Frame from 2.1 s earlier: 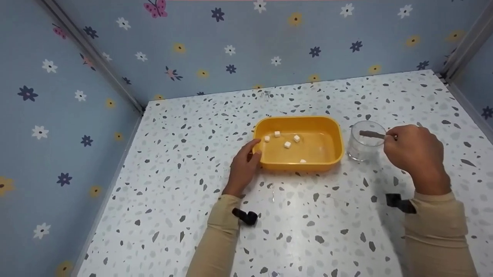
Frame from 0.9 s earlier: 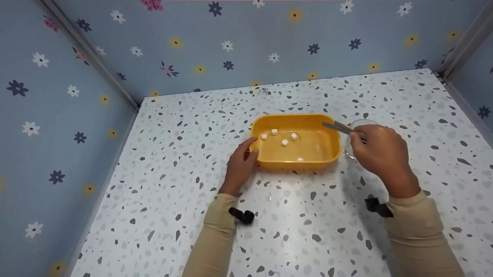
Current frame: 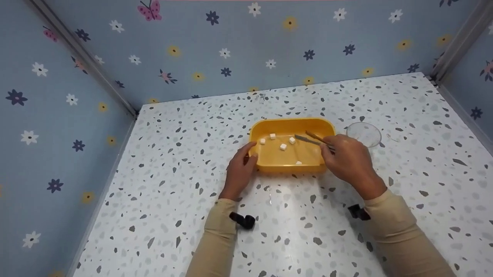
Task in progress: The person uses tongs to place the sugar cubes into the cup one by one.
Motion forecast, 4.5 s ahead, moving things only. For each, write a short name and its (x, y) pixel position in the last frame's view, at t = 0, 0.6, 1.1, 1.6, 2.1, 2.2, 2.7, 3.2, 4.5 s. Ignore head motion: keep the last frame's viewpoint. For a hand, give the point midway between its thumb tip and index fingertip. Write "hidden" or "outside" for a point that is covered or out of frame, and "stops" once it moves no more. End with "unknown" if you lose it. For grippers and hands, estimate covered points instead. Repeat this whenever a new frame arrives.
metal tongs: (316, 141) (308, 142) (306, 145) (305, 145) (304, 146) (304, 146) (304, 146) (305, 146) (312, 139)
right hand: (317, 140) (308, 143) (305, 145) (304, 144) (303, 145) (303, 146) (304, 145) (305, 144) (313, 138)

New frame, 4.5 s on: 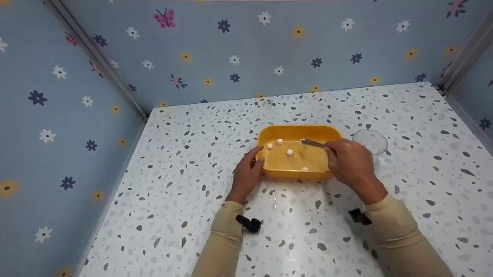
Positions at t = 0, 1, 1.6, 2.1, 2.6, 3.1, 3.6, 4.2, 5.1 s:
metal tongs: (318, 145) (329, 141) (343, 136) (355, 134) (369, 132) (383, 134) (383, 141) (376, 139) (340, 139)
white sugar cube: (303, 142) (312, 138) (324, 134) (334, 132) (348, 129) (362, 132) (364, 143) hidden hidden
right hand: (319, 144) (332, 139) (346, 134) (359, 132) (375, 130) (392, 132) (390, 139) (383, 138) (344, 138)

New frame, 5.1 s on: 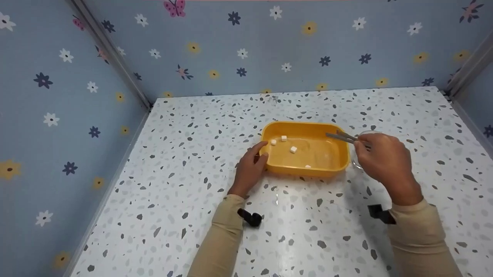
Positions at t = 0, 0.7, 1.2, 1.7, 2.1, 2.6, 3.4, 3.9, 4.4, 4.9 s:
metal tongs: (346, 138) (327, 145) (317, 149) (314, 149) (309, 150) (307, 152) (311, 149) (323, 143) (334, 140) (345, 135)
white sugar cube: (293, 149) (293, 149) (293, 149) (293, 149) (293, 149) (293, 149) (298, 145) (309, 138) (318, 134) (329, 130)
right hand: (351, 137) (328, 144) (318, 148) (313, 150) (307, 150) (306, 151) (312, 148) (325, 141) (336, 137) (348, 134)

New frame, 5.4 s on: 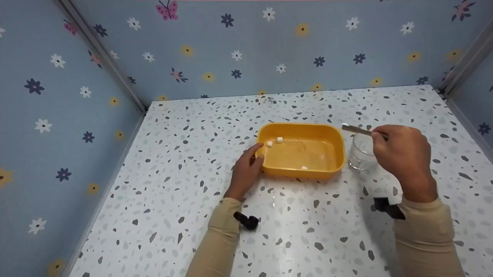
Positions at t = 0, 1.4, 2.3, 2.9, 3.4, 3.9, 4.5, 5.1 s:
metal tongs: (364, 132) (380, 143) (376, 135) (358, 133) (340, 135) (327, 143) (307, 145) (291, 143)
white sugar cube: (345, 125) (364, 141) hidden hidden hidden hidden hidden hidden
right hand: (369, 130) (387, 144) (381, 135) (363, 132) (345, 136) (330, 141) (308, 146) (292, 144)

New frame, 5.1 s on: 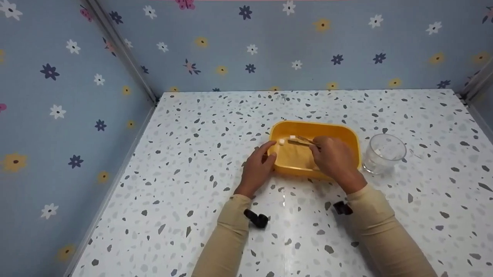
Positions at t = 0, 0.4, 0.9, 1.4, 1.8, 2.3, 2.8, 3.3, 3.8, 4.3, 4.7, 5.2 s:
metal tongs: (305, 142) (305, 142) (303, 143) (303, 144) (308, 144) (318, 143) (335, 139) (355, 138) (384, 135) (402, 138) (404, 145) (402, 150)
white sugar cube: (293, 138) (293, 138) (291, 138) (290, 140) (295, 140) (304, 137) (322, 133) (340, 132) (366, 129) (383, 133) (386, 142) (386, 148)
right hand: (306, 143) (303, 142) (302, 142) (303, 143) (308, 144) (318, 143) (336, 140) (358, 137) (390, 132) (413, 137) (413, 145) (413, 153)

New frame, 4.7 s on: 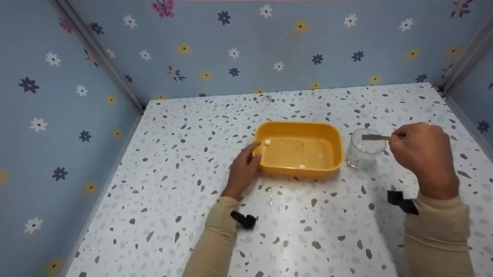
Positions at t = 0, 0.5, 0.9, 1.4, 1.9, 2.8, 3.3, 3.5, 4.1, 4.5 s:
metal tongs: (381, 138) (380, 143) (378, 144) (377, 139) (369, 131) (330, 136) (315, 140) (309, 140) (295, 145) (284, 146)
right hand: (389, 137) (390, 145) (387, 144) (386, 141) (378, 133) (333, 135) (317, 139) (311, 140) (295, 145) (284, 146)

